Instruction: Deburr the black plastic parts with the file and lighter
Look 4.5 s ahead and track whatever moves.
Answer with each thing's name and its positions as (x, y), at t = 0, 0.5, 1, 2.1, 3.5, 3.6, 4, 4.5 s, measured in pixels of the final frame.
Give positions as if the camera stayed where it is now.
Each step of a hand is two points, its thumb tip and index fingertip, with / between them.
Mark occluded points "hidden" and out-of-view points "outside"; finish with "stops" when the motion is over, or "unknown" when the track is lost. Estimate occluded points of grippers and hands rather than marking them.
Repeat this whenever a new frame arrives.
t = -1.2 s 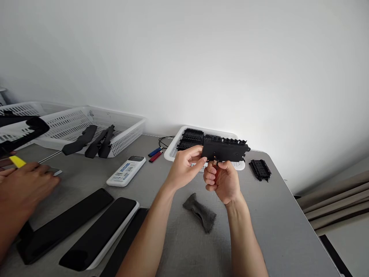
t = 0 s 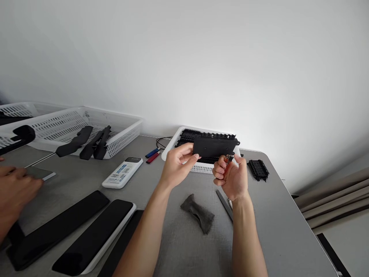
black rectangular plastic part: (215, 147) (214, 147) (209, 149) (211, 163) (207, 155) (204, 153) (207, 154) (208, 155)
orange lighter: (227, 161) (244, 160) (240, 158) (210, 199) (213, 204) stops
flat metal file with black and yellow handle: (226, 207) (226, 207) (226, 207) (226, 207) (226, 207) (226, 207) (236, 225) (244, 222)
left hand: (202, 154)/(201, 154) (202, 154)/(202, 150) (200, 149)/(195, 144) (194, 158)/(194, 158) (197, 154)/(192, 152) stops
right hand: (231, 154)/(227, 167) (230, 152)/(232, 154) (234, 157)/(236, 153) (215, 193)/(211, 185) (232, 164)/(230, 163) (234, 180)/(231, 179) (240, 235)/(238, 226) (247, 228)/(245, 225)

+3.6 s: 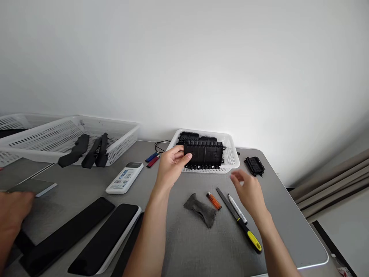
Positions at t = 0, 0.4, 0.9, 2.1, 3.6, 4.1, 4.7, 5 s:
flat metal file with black and yellow handle: (238, 219) (236, 218) (243, 214) (239, 199) (233, 195) (226, 198) (232, 163) (215, 168)
white marker pen: (238, 209) (238, 209) (238, 209) (238, 209) (238, 189) (225, 197) (221, 200) (221, 200)
left hand: (196, 155)/(191, 153) (195, 155)/(191, 153) (197, 155)/(193, 153) (197, 156)/(193, 153) (197, 156)/(193, 153) (196, 155)/(191, 153) (201, 155)/(197, 151) (202, 156)/(200, 147)
right hand: (231, 177)/(230, 177) (240, 228)/(239, 219) (246, 220)/(245, 218) (243, 203)/(240, 195) (235, 196)/(234, 193) (230, 202)/(227, 200) (237, 164)/(239, 175) (219, 163)/(231, 174)

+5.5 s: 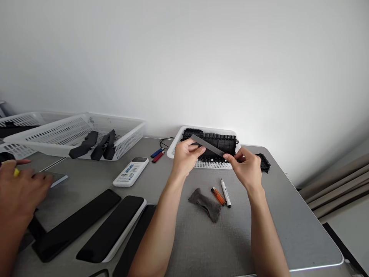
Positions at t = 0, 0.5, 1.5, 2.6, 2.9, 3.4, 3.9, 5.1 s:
black rectangular plastic part: (217, 148) (214, 147) (214, 149) (219, 154) (216, 152) (216, 154) (217, 155) (207, 155)
flat metal file with black and yellow handle: (221, 153) (223, 150) (225, 148) (244, 142) (251, 145) (248, 146) (249, 146) (216, 152)
left hand: (209, 148)/(205, 142) (205, 146)/(198, 138) (205, 147)/(197, 138) (210, 151)/(208, 144) (207, 150)/(202, 142) (211, 150)/(207, 140) stops
right hand: (224, 154)/(237, 164) (227, 151)/(240, 163) (230, 149)/(243, 162) (227, 148)/(240, 148) (238, 145)/(244, 148) (231, 149)/(235, 153) (233, 148)/(236, 153) (218, 155)/(223, 168)

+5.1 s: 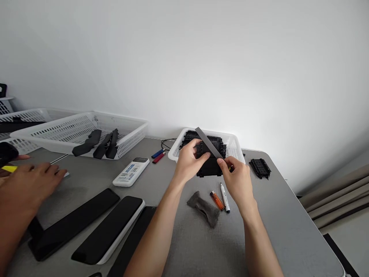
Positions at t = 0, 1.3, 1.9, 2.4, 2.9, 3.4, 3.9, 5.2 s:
black rectangular plastic part: (209, 158) (210, 158) (209, 157) (221, 163) (220, 162) (214, 157) (217, 154) (216, 153)
flat metal file with black and yellow handle: (218, 155) (218, 155) (224, 154) (242, 148) (244, 148) (240, 153) (248, 145) (235, 153)
left hand: (210, 153)/(209, 144) (210, 152)/(206, 143) (209, 151)/(204, 143) (220, 162)/(216, 158) (217, 162)/(213, 159) (211, 153)/(202, 145) (213, 154)/(208, 148) (212, 154)/(207, 146)
right hand: (220, 159)/(224, 173) (221, 159)/(225, 173) (225, 157)/(228, 172) (228, 155)/(237, 158) (230, 155)/(239, 157) (228, 159)/(234, 163) (244, 149)/(246, 154) (235, 154)/(249, 167)

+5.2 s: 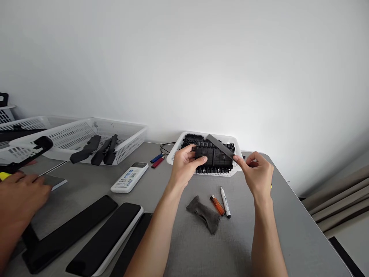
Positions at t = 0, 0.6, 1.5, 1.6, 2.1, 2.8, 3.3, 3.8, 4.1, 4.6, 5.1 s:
black rectangular plastic part: (214, 157) (216, 159) (214, 159) (210, 157) (212, 158) (210, 156) (218, 166) (215, 160) (214, 163) (218, 164) (216, 175)
flat metal file with black and yellow handle: (233, 156) (226, 161) (230, 159) (239, 156) (235, 157) (244, 156) (242, 148) (242, 155) (241, 156) (247, 154) (233, 157)
left hand: (210, 158)/(204, 149) (212, 159)/(208, 152) (210, 158)/(203, 149) (207, 158)/(199, 149) (210, 159)/(202, 150) (207, 156)/(200, 149) (214, 166)/(210, 160) (209, 159)/(201, 147) (210, 154)/(204, 149) (201, 151)/(206, 150) (218, 167)/(220, 159)
right hand: (232, 157)/(248, 170) (227, 159)/(242, 171) (232, 156)/(246, 171) (239, 155)/(251, 170) (235, 155)/(247, 169) (243, 152)/(251, 166) (225, 156)/(237, 150) (232, 155)/(236, 157) (227, 157)/(232, 166) (233, 156)/(235, 163) (226, 161)/(226, 162)

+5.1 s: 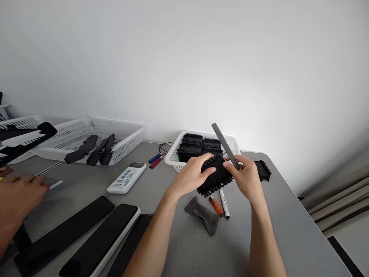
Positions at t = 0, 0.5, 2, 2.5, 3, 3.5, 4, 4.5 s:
black rectangular plastic part: (214, 175) (206, 158) (209, 157) (207, 158) (215, 161) (215, 162) (211, 168) (219, 155)
flat metal file with black and yellow handle: (232, 158) (220, 157) (216, 159) (229, 159) (238, 154) (236, 154) (241, 159) (252, 158)
left hand: (217, 167)/(219, 159) (205, 153)/(200, 147) (207, 154)/(202, 148) (205, 153)/(199, 148) (213, 159)/(211, 157) (213, 162)/(216, 159) (208, 160)/(198, 163) (201, 147)/(207, 146)
right hand: (225, 162)/(226, 163) (221, 161)/(220, 172) (218, 161)/(217, 174) (228, 157)/(227, 164) (227, 156)/(234, 166) (223, 159)/(235, 168) (231, 157)/(230, 165) (235, 156)/(239, 166)

